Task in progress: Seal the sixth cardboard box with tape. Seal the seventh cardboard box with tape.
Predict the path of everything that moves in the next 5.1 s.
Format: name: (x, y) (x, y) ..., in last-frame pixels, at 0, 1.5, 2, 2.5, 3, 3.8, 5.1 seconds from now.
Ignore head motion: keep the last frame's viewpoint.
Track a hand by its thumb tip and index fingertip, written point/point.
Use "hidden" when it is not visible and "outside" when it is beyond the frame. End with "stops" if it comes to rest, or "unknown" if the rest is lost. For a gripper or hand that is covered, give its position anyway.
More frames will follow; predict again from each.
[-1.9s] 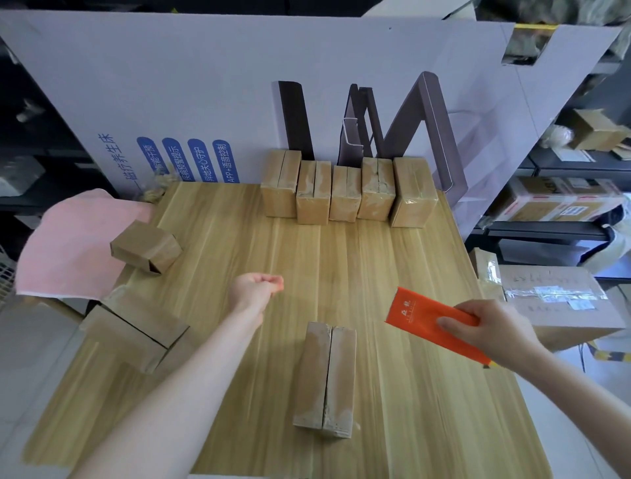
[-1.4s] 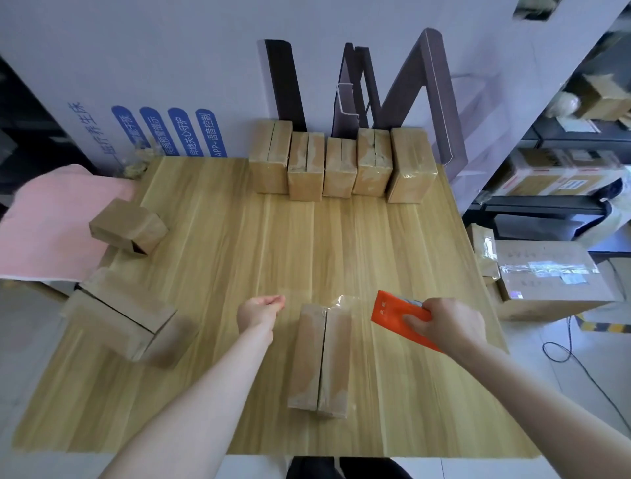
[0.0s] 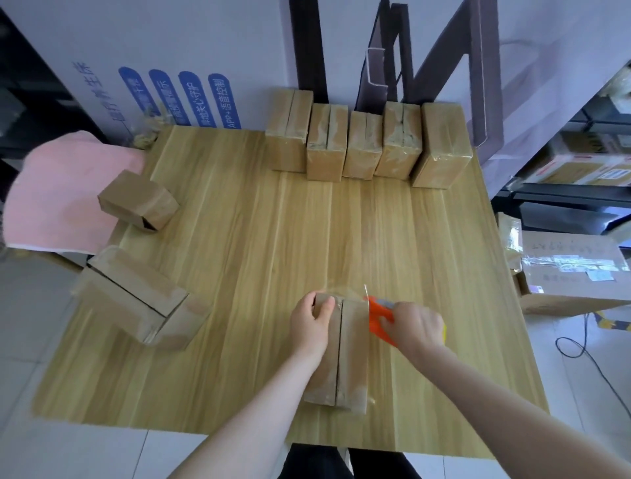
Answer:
orange tape dispenser with tape roll: (386, 323) (383, 286) (381, 286) (374, 292) (377, 292) (428, 287) (378, 261)
long brown cardboard box: (340, 353) (362, 332) (357, 329) (324, 302) (321, 317) (321, 317) (323, 301)
left hand: (329, 297)/(322, 293) (339, 280)/(338, 259) (348, 285)/(348, 278) (304, 317)/(291, 326) (329, 244)/(334, 259) (271, 227)/(273, 223) (316, 259)/(306, 258)
right hand: (388, 316)/(392, 323) (394, 271)/(401, 303) (392, 271)/(401, 303) (384, 278)/(393, 309) (387, 281)/(388, 298) (431, 279)/(436, 290) (378, 250)/(395, 261)

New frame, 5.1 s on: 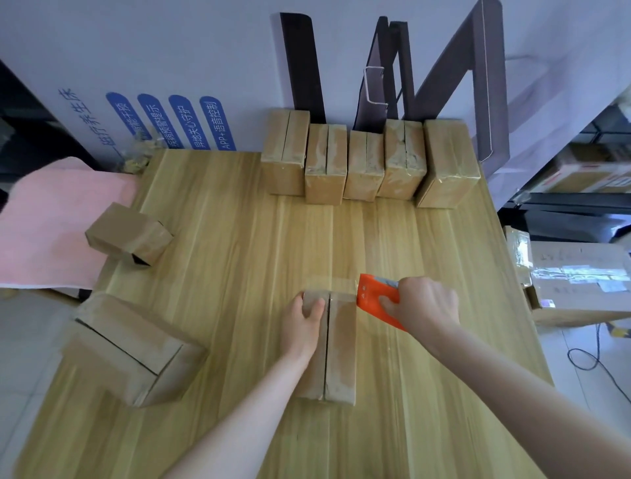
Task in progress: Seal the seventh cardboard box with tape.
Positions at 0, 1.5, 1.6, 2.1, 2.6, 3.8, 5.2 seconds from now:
orange tape dispenser with tape roll: (386, 302) (391, 309) (392, 309) (392, 312) (394, 313) (413, 280) hidden
long brown cardboard box: (328, 347) (369, 366) (368, 365) (366, 359) (366, 358) (311, 286) hidden
left hand: (319, 298)/(308, 293) (333, 302)/(329, 295) (333, 300)/(329, 314) (336, 298)/(354, 311) (320, 294)/(347, 310) (326, 321)/(291, 282) unknown
right hand: (386, 289)/(406, 304) (406, 299)/(404, 331) (407, 299)/(406, 331) (407, 304)/(408, 337) (407, 303)/(407, 337) (430, 268)/(426, 300) unknown

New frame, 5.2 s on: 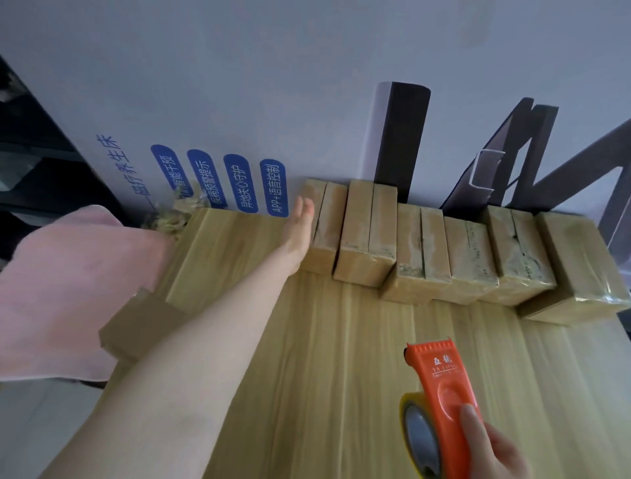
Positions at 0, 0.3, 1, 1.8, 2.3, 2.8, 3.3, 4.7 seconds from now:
orange tape dispenser with tape roll: hidden hidden (435, 441) outside outside outside outside outside
small cardboard box with black print: (138, 326) (138, 326) (314, 334) outside outside outside stops

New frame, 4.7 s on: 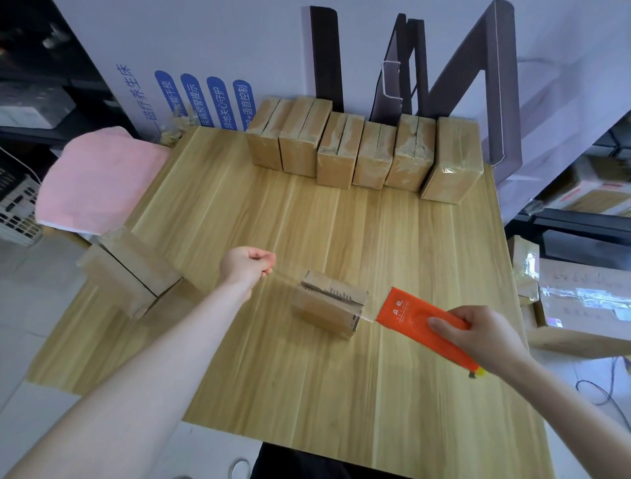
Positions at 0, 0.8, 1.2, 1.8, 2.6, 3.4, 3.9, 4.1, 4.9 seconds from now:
orange tape dispenser with tape roll: (430, 329) (400, 317) (397, 311) (389, 308) (374, 324) (399, 304) (399, 302) (396, 303) (410, 303)
small cardboard box with black print: (329, 303) (329, 303) (329, 303) (333, 303) (335, 305) (334, 335) stops
left hand: (272, 259)/(272, 259) (296, 284)/(294, 283) (280, 279)/(282, 264) (329, 282)/(315, 274) (331, 283)/(313, 280) (319, 323)/(303, 325) (349, 258)/(360, 259) (347, 261)/(353, 259) (311, 257)/(317, 247)
right hand: (428, 321)/(441, 336) (399, 305)/(420, 316) (399, 299)/(418, 307) (392, 293)/(407, 300) (383, 310)/(385, 315) (408, 297)/(409, 314) (409, 298)/(408, 303) (408, 300)/(406, 304) (419, 302)/(420, 308)

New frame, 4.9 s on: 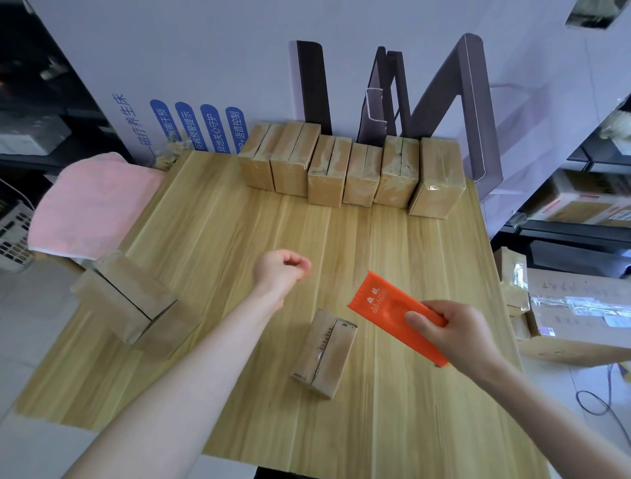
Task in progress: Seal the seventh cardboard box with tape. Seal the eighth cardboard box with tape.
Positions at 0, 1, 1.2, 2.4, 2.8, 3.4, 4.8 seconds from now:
orange tape dispenser with tape roll: (399, 318) (389, 343) (386, 341) (380, 328) (360, 312) (360, 313) (368, 300)
small cardboard box with black print: (324, 353) (324, 353) (324, 353) (332, 348) (341, 346) (342, 346) (325, 346)
left hand: (304, 275)/(309, 266) (311, 318)/(313, 316) (307, 318)/(314, 314) (322, 315)/(313, 314) (327, 329)/(314, 340) (317, 305)/(323, 318) (305, 345)/(301, 351)
right hand: (408, 316)/(409, 322) (392, 337)/(412, 353) (388, 335)/(410, 351) (381, 316)/(399, 330) (366, 294)/(379, 324) (369, 295)/(380, 323) (379, 283)/(381, 310)

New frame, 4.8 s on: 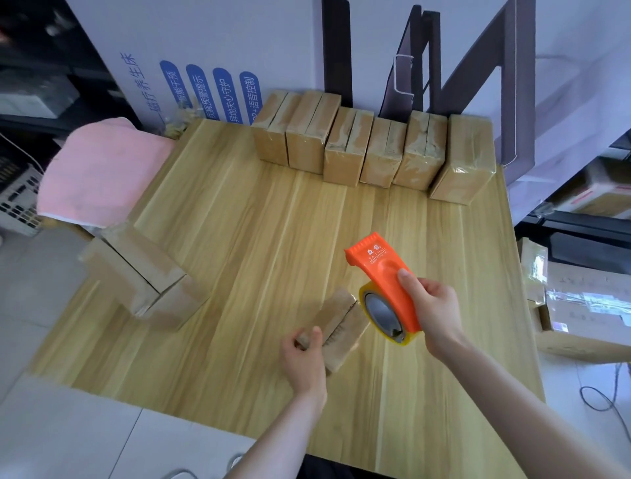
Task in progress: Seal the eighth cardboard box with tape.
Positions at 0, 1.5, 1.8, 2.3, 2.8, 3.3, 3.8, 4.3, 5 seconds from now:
orange tape dispenser with tape roll: (385, 286) (454, 317) (445, 326) (421, 321) (409, 313) (411, 301) (384, 300) (387, 300) (395, 298)
small cardboard box with black print: (335, 330) (348, 331) (348, 331) (348, 331) (357, 335) (361, 328) (366, 334) stops
left hand: (315, 328)/(310, 334) (322, 261)/(327, 256) (330, 274)/(329, 274) (337, 287)/(341, 287) (352, 293)/(345, 296) (343, 292)/(340, 292) (340, 309)/(326, 305) (350, 283)/(348, 300) (353, 279)/(365, 299)
right hand: (399, 269)/(398, 297) (460, 307)/(467, 323) (448, 315)/(463, 334) (423, 311)/(443, 326) (414, 300)/(431, 314) (415, 290)/(433, 310) (393, 282)/(405, 312) (398, 281)/(412, 313) (407, 277)/(408, 305)

